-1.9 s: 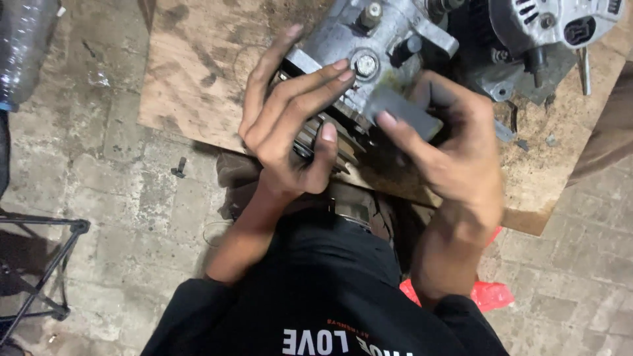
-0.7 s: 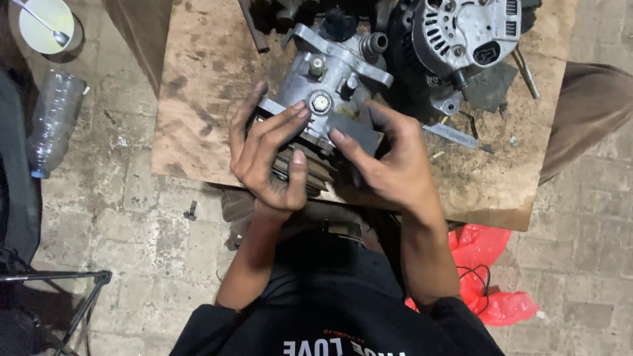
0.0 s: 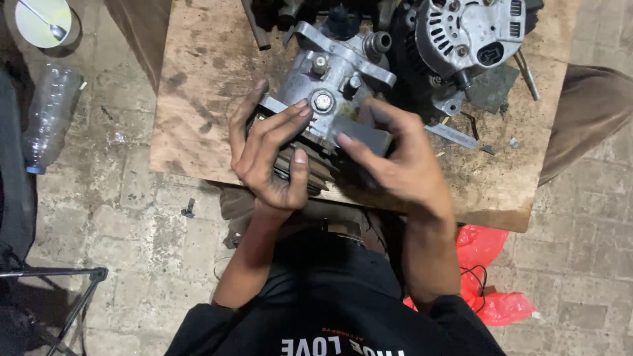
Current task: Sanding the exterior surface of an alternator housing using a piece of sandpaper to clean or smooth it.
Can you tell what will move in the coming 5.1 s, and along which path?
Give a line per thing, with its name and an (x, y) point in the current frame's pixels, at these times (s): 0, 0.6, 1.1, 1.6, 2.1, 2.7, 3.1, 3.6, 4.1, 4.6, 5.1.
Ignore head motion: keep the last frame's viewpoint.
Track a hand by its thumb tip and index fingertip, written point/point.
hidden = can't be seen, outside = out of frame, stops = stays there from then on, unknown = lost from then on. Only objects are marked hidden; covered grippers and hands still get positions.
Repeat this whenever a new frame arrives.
grey sandpaper piece with yellow-green backing: (360, 136) (360, 132) (364, 138) (363, 139) (418, 142) (392, 155) (385, 141) (410, 152) (377, 151) (375, 166) (365, 168)
left hand: (303, 149)/(311, 115) (302, 147)/(312, 113) (302, 148)/(312, 116) (302, 148)/(312, 116) (302, 148)/(311, 118) (306, 152)/(315, 120) (307, 153)/(316, 120) (307, 155)/(317, 124) stops
right hand: (341, 144)/(351, 133) (342, 140)/(357, 137) (344, 149)/(353, 119) (340, 148)/(347, 134) (392, 144)/(402, 136) (368, 153)/(377, 153) (352, 142)/(368, 137) (395, 155)/(401, 146) (380, 141)/(369, 144) (368, 157)/(367, 158) (356, 170)/(358, 163)

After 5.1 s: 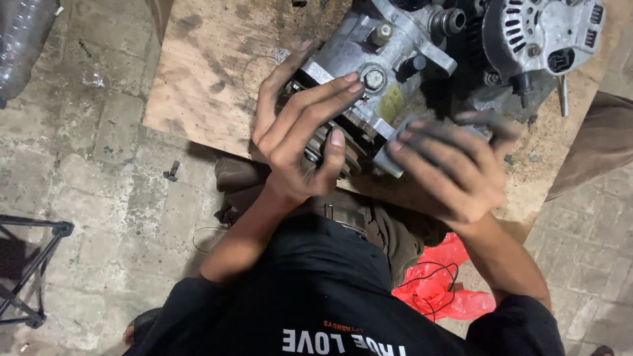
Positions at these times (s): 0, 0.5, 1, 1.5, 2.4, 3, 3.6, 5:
grey sandpaper piece with yellow-green backing: (394, 153) (388, 155) (384, 160) (373, 172) (372, 174) (389, 151) (378, 169) (385, 159)
right hand: (382, 153)/(389, 146) (386, 150)/(386, 141) (379, 152)/(383, 143) (380, 163)/(376, 158) (376, 164)/(373, 158) (373, 147)/(391, 133) (381, 163)/(379, 151) (384, 142)/(390, 138)

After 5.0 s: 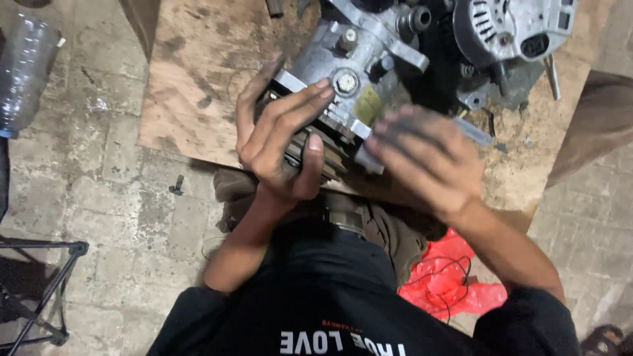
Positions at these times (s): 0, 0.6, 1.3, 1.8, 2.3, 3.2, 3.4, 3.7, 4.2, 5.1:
grey sandpaper piece with yellow-green backing: (369, 157) (346, 174) (338, 178) (348, 170) (359, 160) (348, 142) (353, 142) (350, 141) (351, 142) (354, 149)
left hand: (317, 133)/(331, 98) (319, 132)/(331, 97) (321, 133)/(333, 95) (321, 133)/(333, 98) (319, 138)/(331, 102) (330, 144)/(338, 103) (328, 143)/(335, 101) (328, 145)/(338, 105) (328, 143)/(339, 104) (322, 132)/(335, 113)
right hand: (368, 142)/(370, 137) (349, 176)/(349, 166) (342, 180)/(339, 166) (358, 157)/(350, 157) (368, 161)/(361, 144) (356, 144)/(352, 132) (363, 149)/(363, 137) (363, 152)/(352, 131) (357, 148)/(356, 134) (330, 188)/(356, 137)

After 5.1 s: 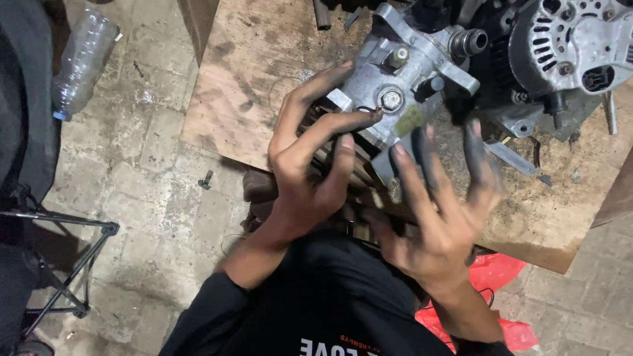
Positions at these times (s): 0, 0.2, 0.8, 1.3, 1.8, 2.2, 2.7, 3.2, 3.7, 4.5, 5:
grey sandpaper piece with yellow-green backing: (389, 161) (380, 138) (392, 154) (409, 171) (384, 156) (397, 163) (420, 170) (442, 123) (448, 125) (476, 178) (500, 139)
left hand: (357, 142)/(373, 124) (341, 136)/(361, 129) (342, 143)/(361, 124) (337, 142)/(352, 123) (362, 194)/(357, 141) (380, 199)/(384, 157) (366, 189)/(370, 155) (368, 190)/(374, 154) (364, 188)/(374, 157) (463, 204)/(488, 185) (463, 164)/(495, 139)
right hand: (359, 198)/(392, 150) (369, 184)/(377, 129) (360, 208)/(392, 144) (381, 224)/(411, 164) (362, 207)/(386, 153) (375, 185)/(396, 152) (417, 168)/(415, 151) (471, 127)/(471, 110) (440, 127)/(451, 108) outside/(606, 122) (470, 163)/(496, 156)

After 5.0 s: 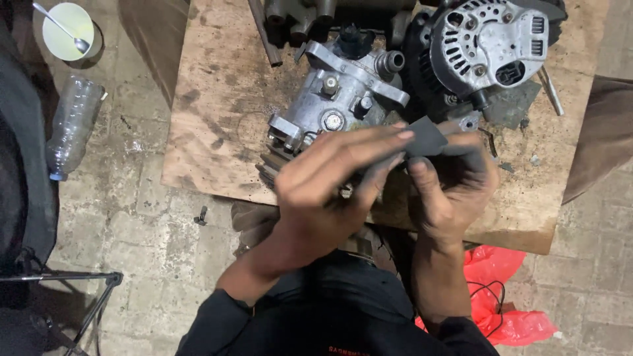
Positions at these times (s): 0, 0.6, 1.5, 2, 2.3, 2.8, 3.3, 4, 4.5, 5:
grey sandpaper piece with yellow-green backing: (423, 138) (427, 138) (418, 147) (406, 159) (400, 163) (400, 170) (401, 170) (406, 168) stops
left hand: (392, 166)/(403, 141) (398, 179)/(420, 130) (414, 188)/(416, 136) (405, 194)/(403, 135) (405, 192)/(401, 132) (397, 198)/(402, 138) (401, 200)/(402, 141) (399, 202)/(403, 140) (382, 195)/(395, 140) (395, 202)/(407, 139)
right hand: (412, 163)/(434, 154) (410, 169)/(433, 145) (414, 167)/(419, 158) (415, 171)/(414, 162) (414, 178)/(412, 163) (414, 189)/(413, 169) (412, 199)/(413, 168) (414, 189)/(418, 173) (421, 164)/(467, 148) (411, 170)/(426, 162)

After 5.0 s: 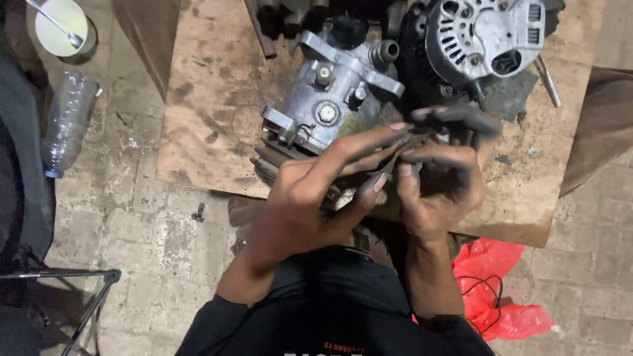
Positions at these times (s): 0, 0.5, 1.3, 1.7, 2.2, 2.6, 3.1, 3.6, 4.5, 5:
grey sandpaper piece with yellow-green backing: (392, 156) (376, 157) (312, 105) (336, 111) (335, 127) (335, 124) (327, 133) (334, 137) (414, 121) (356, 137)
left hand: (381, 193)/(391, 129) (357, 172)/(349, 106) (299, 162)/(304, 123) (293, 160)/(300, 123) (288, 157)/(258, 131) (285, 157)/(257, 132) (282, 159)/(257, 136) (280, 162)/(261, 140) (285, 160)/(267, 143) (285, 156)/(268, 142)
right hand: (397, 162)/(411, 154) (371, 170)/(378, 168) (317, 152)/(309, 106) (308, 156)/(311, 103) (301, 160)/(311, 102) (292, 163)/(305, 100) (304, 167)/(311, 106) (305, 175)/(315, 112) (431, 143)/(448, 134) (336, 153)/(361, 140)

